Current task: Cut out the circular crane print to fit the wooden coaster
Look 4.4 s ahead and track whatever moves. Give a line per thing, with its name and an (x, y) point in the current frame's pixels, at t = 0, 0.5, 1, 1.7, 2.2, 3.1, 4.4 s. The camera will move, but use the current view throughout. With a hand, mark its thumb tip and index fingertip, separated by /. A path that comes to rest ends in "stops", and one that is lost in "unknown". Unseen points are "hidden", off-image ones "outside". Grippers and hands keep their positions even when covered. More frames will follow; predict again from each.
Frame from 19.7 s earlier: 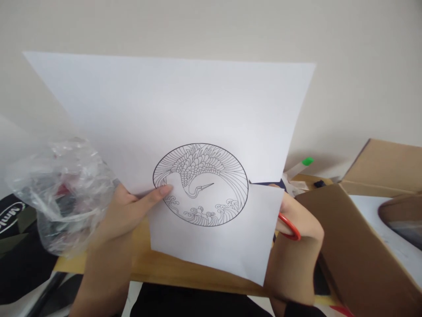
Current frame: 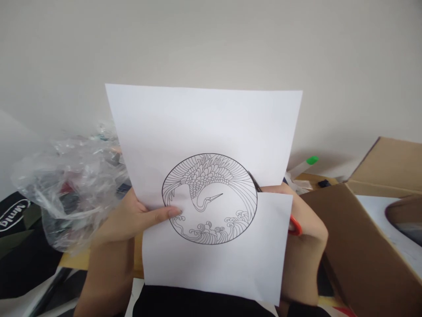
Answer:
white paper sheet with circular crane print: (210, 188) (210, 191) (211, 191) (210, 191) (209, 192) (209, 193) (195, 201)
red-handled scissors: (295, 225) (297, 226) (296, 226) (295, 226) (296, 225) (293, 223) (253, 237)
left hand: (180, 205)/(170, 190) (181, 206)/(172, 192) (180, 207)/(170, 190) (180, 207)/(168, 191) (183, 204)/(171, 186) (182, 204)/(172, 192) (187, 195)/(185, 185)

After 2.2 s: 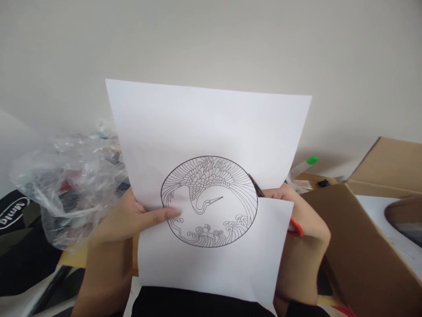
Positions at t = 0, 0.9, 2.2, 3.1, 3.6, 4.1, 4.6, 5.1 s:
white paper sheet with circular crane print: (209, 191) (209, 192) (200, 202) (206, 216) (203, 209) stops
red-handled scissors: (295, 225) (293, 223) (252, 236) (248, 238) (245, 237) (249, 240) (280, 239) (258, 192)
left hand: (182, 204)/(170, 185) (182, 204)/(172, 191) (187, 194)/(185, 184) (193, 212)/(192, 197) (188, 210)/(188, 195) stops
right hand: (255, 217)/(273, 226) (254, 212)/(274, 223) (246, 230)/(251, 238) (282, 252)/(288, 241) (252, 238)/(250, 234) (251, 251)/(252, 244) (268, 235)/(269, 234) (247, 187)/(252, 189)

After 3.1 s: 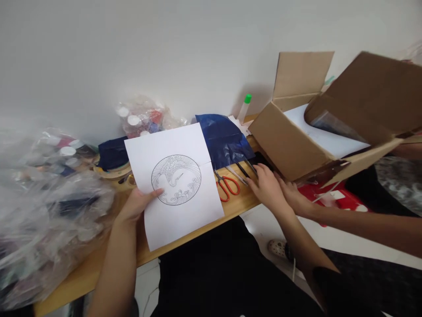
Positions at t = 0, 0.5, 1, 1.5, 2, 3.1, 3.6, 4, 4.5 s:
white paper sheet with circular crane print: (176, 183) (172, 180) (172, 180) (174, 180) (176, 179) (179, 186) (157, 188) (195, 178) (193, 181)
red-handled scissors: (224, 183) (222, 184) (227, 186) (241, 166) (214, 140) (225, 154) (253, 176) (259, 170) (257, 170)
left hand: (165, 188)/(160, 177) (158, 188)/(155, 178) (156, 189)/(154, 179) (156, 188)/(153, 179) (156, 189)/(155, 178) (158, 191)/(155, 182) (140, 200)/(136, 190) (176, 181)/(174, 175) (171, 182)/(161, 167)
right hand: (249, 177)/(251, 168) (225, 180)/(223, 179) (230, 191)/(230, 186) (228, 166)/(230, 165) (199, 140)/(206, 140) (204, 159)/(211, 157) (245, 173)/(252, 179) (256, 172)/(259, 174) (256, 171)/(260, 172)

